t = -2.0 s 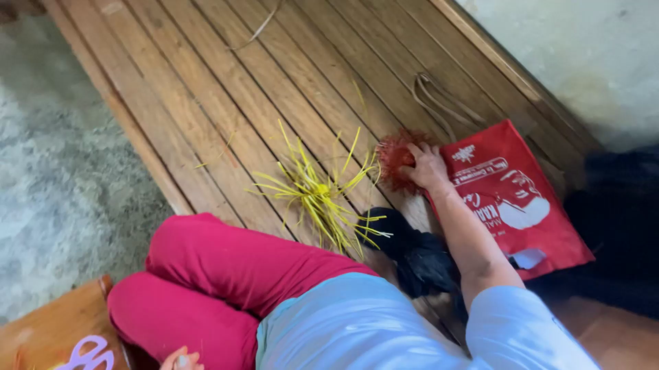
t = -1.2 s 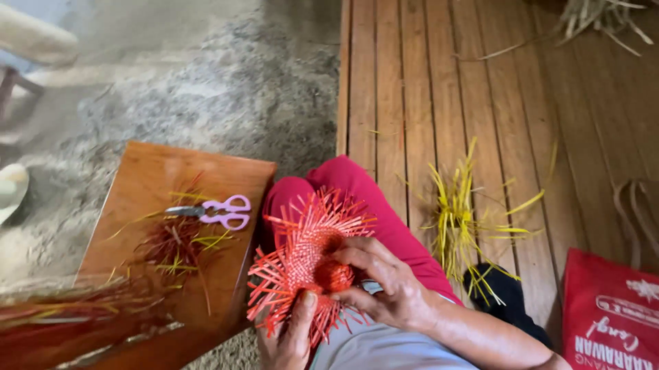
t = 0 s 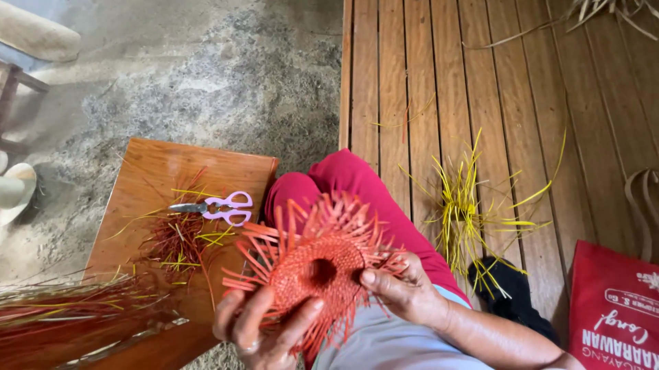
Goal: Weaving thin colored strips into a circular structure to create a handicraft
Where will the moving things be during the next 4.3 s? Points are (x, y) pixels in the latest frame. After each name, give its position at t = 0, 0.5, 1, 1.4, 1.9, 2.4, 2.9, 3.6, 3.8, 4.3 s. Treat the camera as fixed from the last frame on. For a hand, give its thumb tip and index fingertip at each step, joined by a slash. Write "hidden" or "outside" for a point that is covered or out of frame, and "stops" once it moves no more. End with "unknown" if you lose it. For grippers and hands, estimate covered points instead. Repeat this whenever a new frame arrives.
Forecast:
red woven mini hat: (319, 273) (330, 251) (345, 263) (349, 280) (352, 286) (349, 285) (348, 285) (338, 265) (341, 262) (343, 256)
left hand: (309, 317)/(314, 306) (326, 295)/(314, 292) (313, 298)/(312, 301) (308, 310)/(299, 284) (305, 316)/(291, 291) (297, 320)/(302, 304) (311, 286)/(307, 301) (300, 278)/(304, 290) (303, 278)/(310, 275) (305, 279)/(315, 268)
right hand: (362, 278)/(344, 265) (364, 269)/(362, 264) (413, 269)/(403, 215) (390, 290)/(391, 277) (396, 304)/(392, 295) (397, 291)/(411, 287) (394, 289)/(389, 272) (345, 320)/(333, 284) (349, 315)/(340, 279) (351, 302)/(343, 271)

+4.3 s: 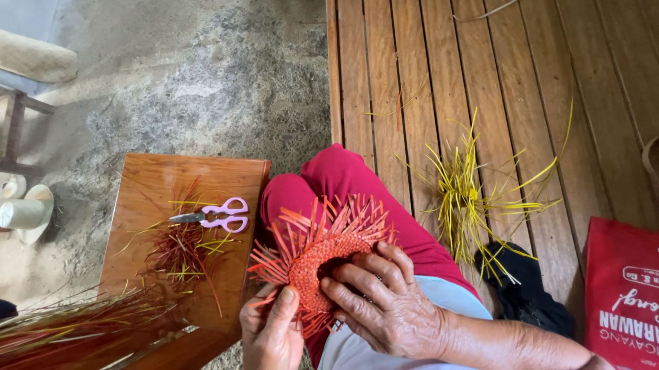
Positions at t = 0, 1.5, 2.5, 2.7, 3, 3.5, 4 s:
left hand: (291, 292)/(302, 278) (291, 292)/(295, 308) (293, 290)/(297, 301) (296, 287)/(301, 309) (295, 287)/(303, 299) (296, 287)/(297, 299) (295, 284)/(300, 265)

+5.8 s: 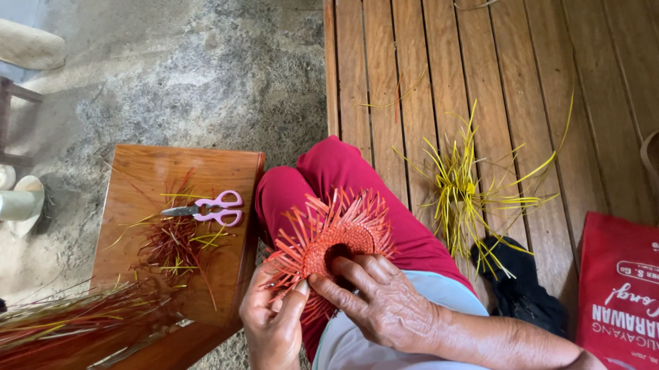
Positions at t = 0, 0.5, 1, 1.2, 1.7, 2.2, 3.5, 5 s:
red woven mini hat: (334, 249) (334, 257) outside (645, 214) (617, 208) stops
yellow woven piece with loose strips: (458, 187) (458, 187) (458, 187) (458, 187) (464, 190) (456, 167) (342, 220) (344, 222)
left hand: (305, 282)/(295, 257) (307, 268)/(289, 252) (374, 220)/(372, 203) (421, 198)/(419, 180) (458, 183)/(448, 180) (471, 155)/(460, 156) (328, 235)/(332, 236) (315, 214)/(330, 222)
right hand: (344, 300)/(316, 276) (366, 247)/(370, 202) outside outside (498, 219)/(508, 205) (447, 195)/(469, 161) (341, 278)/(326, 249) (352, 260)/(338, 234)

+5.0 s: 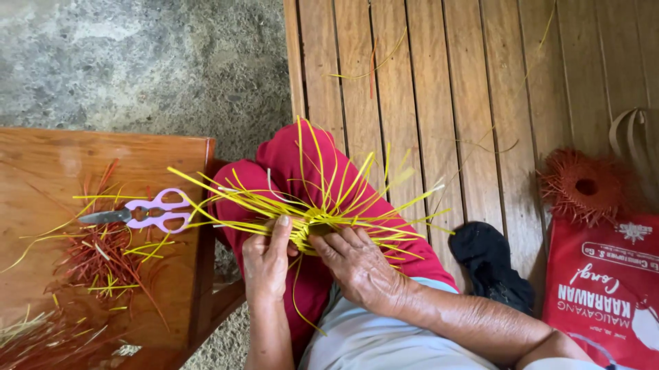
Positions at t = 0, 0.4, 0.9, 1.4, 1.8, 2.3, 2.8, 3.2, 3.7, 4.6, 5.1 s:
left hand: (283, 218)/(301, 223) (299, 236)/(296, 226) (301, 236)/(300, 224) (301, 235)/(304, 225) (288, 226)/(290, 218) (305, 232)/(290, 210) (295, 222)/(298, 220) (292, 220)/(298, 216) (292, 219)/(298, 218) (287, 217)/(297, 211) (287, 218)/(297, 212)
right hand: (329, 266)/(311, 237) (331, 263)/(309, 234) (330, 265)/(311, 237) (332, 269)/(310, 238) (332, 269)/(311, 239) (331, 266)/(311, 235) (329, 250)/(316, 220) (323, 248)/(317, 226) (324, 249)/(314, 231) (332, 254)/(307, 239) (331, 255)/(307, 239)

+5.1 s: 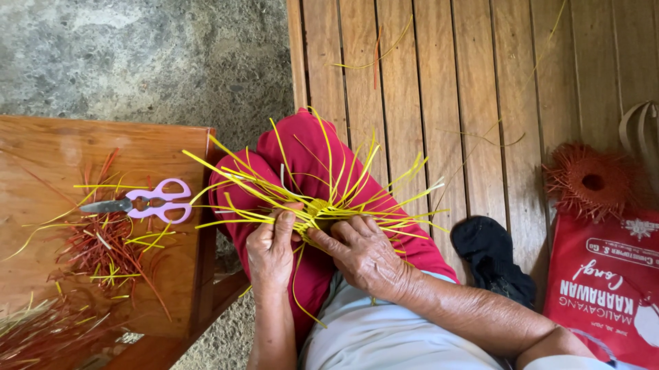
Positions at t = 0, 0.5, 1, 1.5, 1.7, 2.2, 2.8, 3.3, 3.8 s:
left hand: (289, 210)/(298, 204) (288, 210)/(300, 205) (287, 210)/(300, 205) (289, 212)/(298, 206) (290, 213)/(299, 207) (302, 234)/(300, 224) (295, 234)/(298, 225) (306, 236)/(302, 223) (276, 219)/(269, 193)
right hand: (332, 248)/(309, 232) (333, 250)/(308, 232) (331, 250)/(306, 235) (327, 254)/(303, 244) (328, 252)/(305, 243) (321, 251)/(314, 243) (314, 245)/(313, 241) (327, 247)/(327, 246) (330, 247)/(328, 244)

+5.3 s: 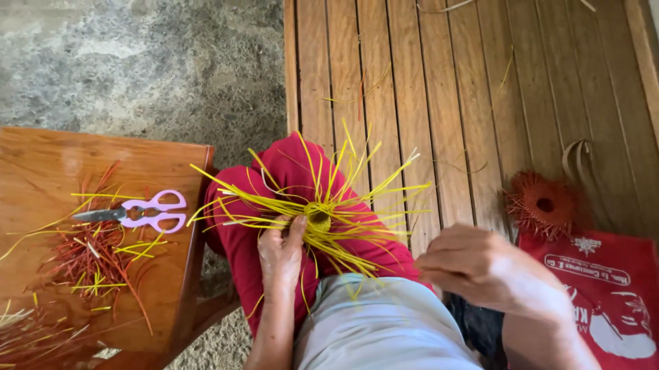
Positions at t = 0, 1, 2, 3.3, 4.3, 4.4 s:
yellow woven piece with loose strips: (318, 218) (318, 219) (316, 220) (320, 222) (312, 230) (312, 230)
left hand: (300, 217)/(302, 218) (299, 217)/(301, 221) (295, 218)/(301, 235) (303, 225)/(297, 220) (295, 225)/(300, 219) (299, 227)/(302, 222)
right hand: (420, 282)/(414, 267) (329, 297)/(310, 269) (324, 233)/(324, 227) (334, 259)/(331, 254) (312, 218)/(302, 220) (311, 219)/(303, 221)

